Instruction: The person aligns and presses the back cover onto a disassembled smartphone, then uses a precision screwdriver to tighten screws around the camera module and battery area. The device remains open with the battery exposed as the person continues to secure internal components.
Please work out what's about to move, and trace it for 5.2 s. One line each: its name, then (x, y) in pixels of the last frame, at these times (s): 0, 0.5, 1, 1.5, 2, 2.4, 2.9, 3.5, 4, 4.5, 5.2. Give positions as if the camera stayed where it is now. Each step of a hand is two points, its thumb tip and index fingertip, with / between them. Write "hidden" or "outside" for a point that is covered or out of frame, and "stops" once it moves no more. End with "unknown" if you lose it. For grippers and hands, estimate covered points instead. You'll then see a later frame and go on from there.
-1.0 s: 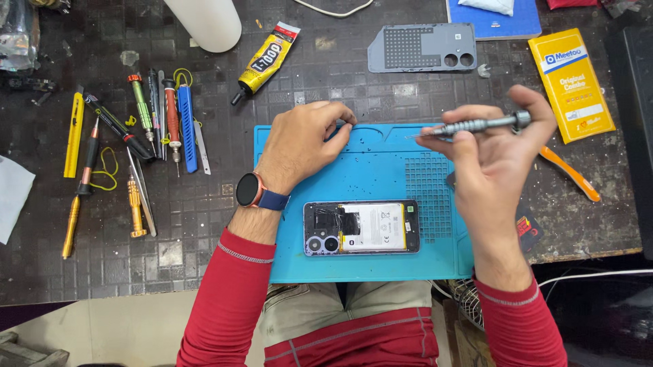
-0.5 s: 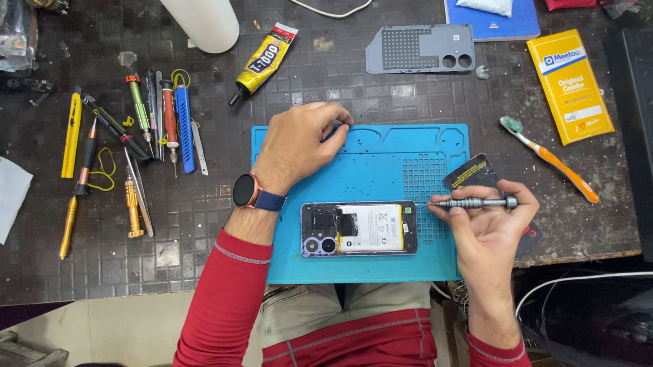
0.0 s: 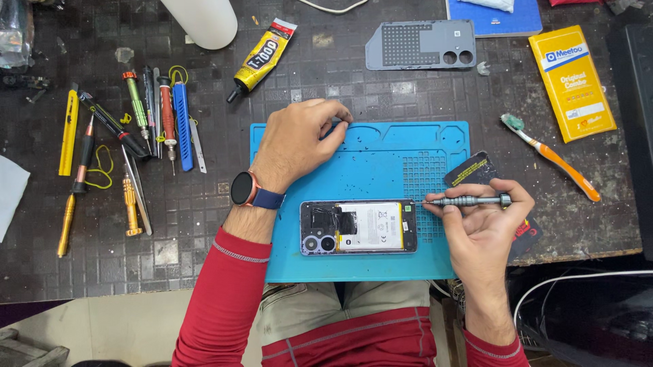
grey metal precision screwdriver: (468, 201) (467, 200) (457, 209) (435, 198) (437, 200) (438, 204) (444, 196) (440, 196) (445, 202) (445, 192) (442, 196)
right hand: (448, 206)/(492, 179) (449, 205)/(492, 178) (436, 212)/(478, 186) (418, 205)/(432, 164) (432, 202)/(434, 168) (434, 209)/(441, 175) (427, 207)/(461, 187) (429, 208)/(459, 194) (441, 205)/(467, 189) (450, 208)/(468, 189) (441, 204)/(466, 192)

